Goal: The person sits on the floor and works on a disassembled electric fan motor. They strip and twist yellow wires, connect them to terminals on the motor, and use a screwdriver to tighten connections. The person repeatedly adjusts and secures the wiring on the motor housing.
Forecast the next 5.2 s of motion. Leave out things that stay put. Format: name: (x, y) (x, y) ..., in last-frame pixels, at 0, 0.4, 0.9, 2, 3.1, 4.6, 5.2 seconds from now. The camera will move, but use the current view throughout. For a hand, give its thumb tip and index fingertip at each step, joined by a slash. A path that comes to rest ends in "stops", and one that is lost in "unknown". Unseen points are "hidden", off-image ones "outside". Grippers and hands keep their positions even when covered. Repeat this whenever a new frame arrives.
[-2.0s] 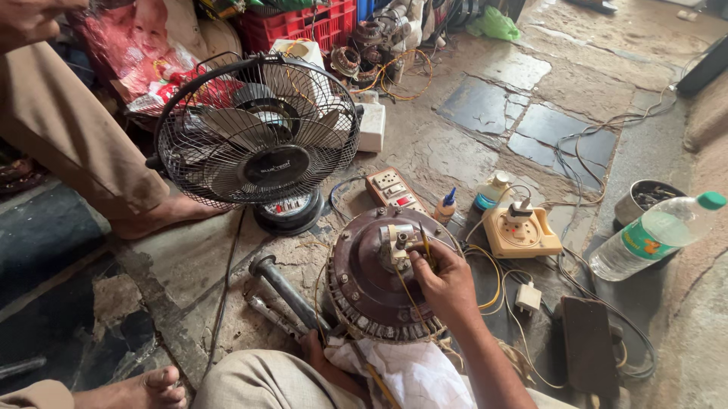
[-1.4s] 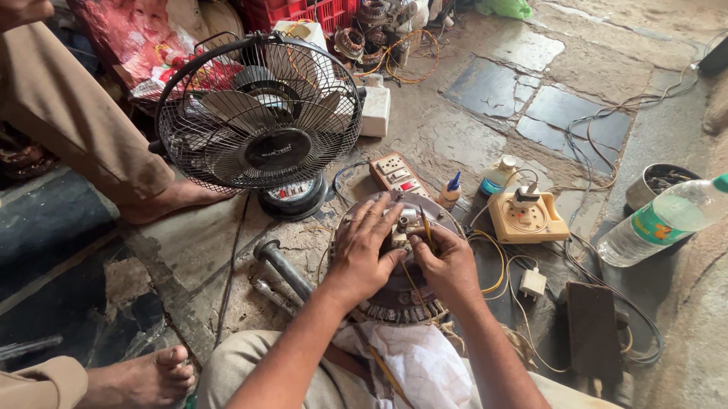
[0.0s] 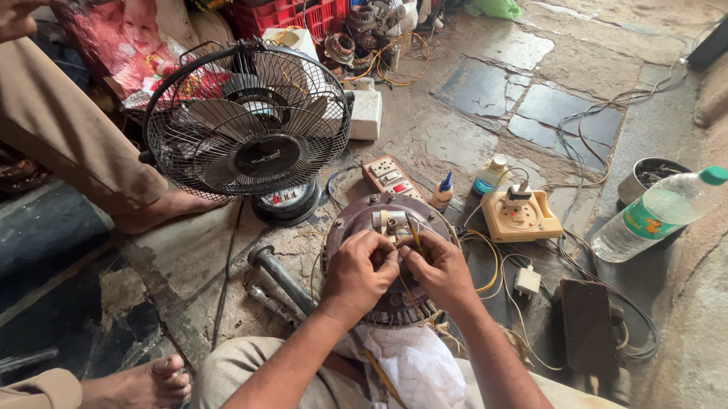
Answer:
yellow screwdriver: (415, 237) (418, 240) (425, 235) (421, 234) (428, 233) (417, 264) (416, 254)
left hand: (395, 255)/(389, 250) (389, 256)/(386, 231) (390, 253)/(381, 206) (393, 253)/(385, 207) (400, 252)/(392, 207) (397, 244)/(422, 224) (399, 240)/(415, 221)
right hand: (405, 252)/(400, 248) (403, 248)/(402, 244) (408, 244)/(409, 241) (407, 243)/(407, 242) (413, 239)/(415, 236) (415, 275)/(418, 254) (416, 273)/(417, 253)

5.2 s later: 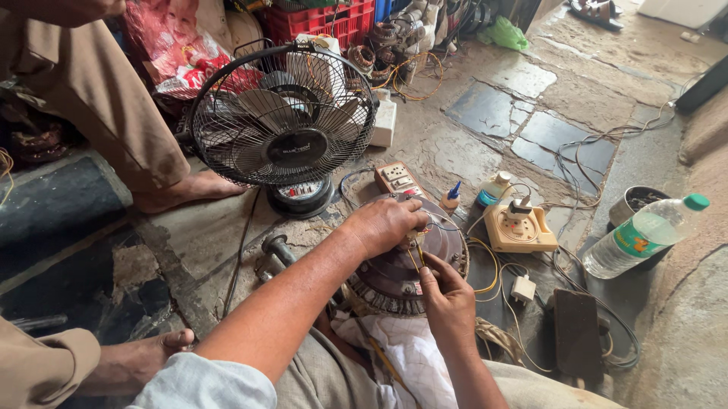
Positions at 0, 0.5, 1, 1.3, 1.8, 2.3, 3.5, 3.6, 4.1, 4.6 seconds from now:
yellow screwdriver: (422, 254) (421, 257) (423, 265) (426, 272) (423, 265) (426, 270) (426, 259) (426, 259) (426, 257) (454, 255)
left hand: (408, 239)/(424, 223) (407, 243)/(423, 225) (405, 245)/(423, 224) (405, 246)/(423, 224) (407, 244)/(424, 223) (406, 247)/(425, 225) (410, 245)/(428, 227) (412, 243)/(428, 228) (409, 246)/(428, 229) (405, 244)/(434, 196)
right hand: (421, 272)/(423, 254) (422, 272)/(424, 255) (418, 271)/(423, 253) (418, 272)/(425, 254) (420, 269)/(423, 254) (417, 272)/(424, 252) (430, 263)/(422, 270) (429, 264)/(423, 269) (429, 265)/(423, 266) (435, 257)/(438, 247)

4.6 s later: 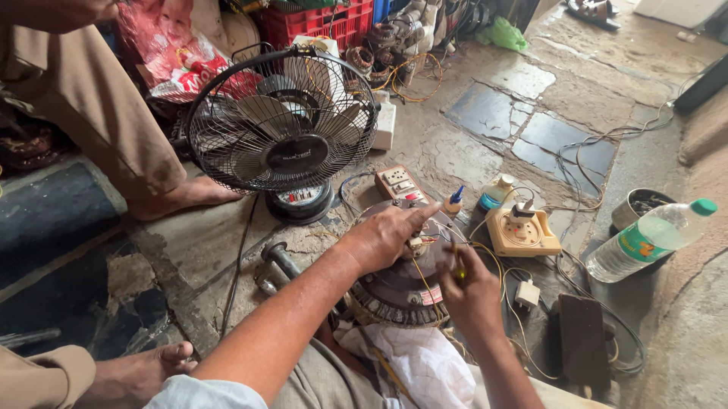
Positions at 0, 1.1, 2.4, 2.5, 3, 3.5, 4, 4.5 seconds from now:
yellow screwdriver: (457, 261) (439, 249) (422, 254) (429, 251) stops
left hand: (407, 250)/(437, 201) (411, 251)/(409, 244) (390, 257)/(394, 266) (380, 253)/(384, 262) (412, 252)/(405, 247) (365, 231)/(371, 256) (404, 254)/(399, 249) (403, 250)/(391, 250)
right hand: (439, 263)/(441, 253) (420, 253)/(420, 249) (409, 260)/(407, 254) stops

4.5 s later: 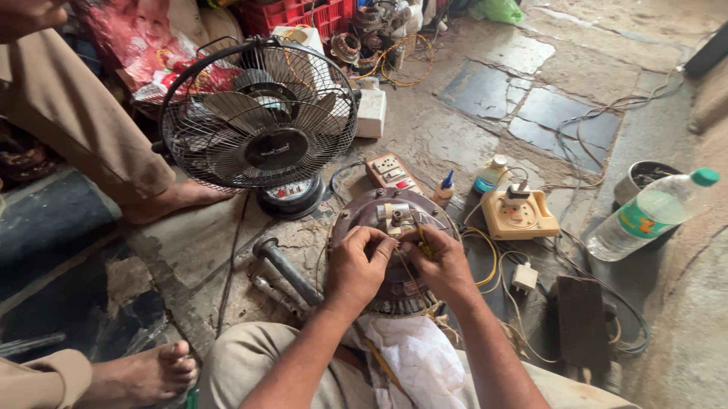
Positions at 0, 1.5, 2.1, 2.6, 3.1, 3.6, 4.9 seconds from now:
yellow screwdriver: (423, 242) (424, 240) (422, 241) (440, 273) (416, 262) (415, 258) (427, 265)
left hand: (392, 240)/(381, 240) (378, 234)/(382, 239) (391, 238)/(389, 242) (380, 231)/(376, 191) (402, 243)/(401, 200) (403, 241)/(401, 199) (409, 245)/(405, 201)
right hand: (405, 248)/(402, 240) (405, 246)/(403, 241) (403, 248)/(401, 240) (434, 277)/(431, 261) (410, 269)/(415, 251) (421, 264)/(413, 254) (426, 264)/(424, 259)

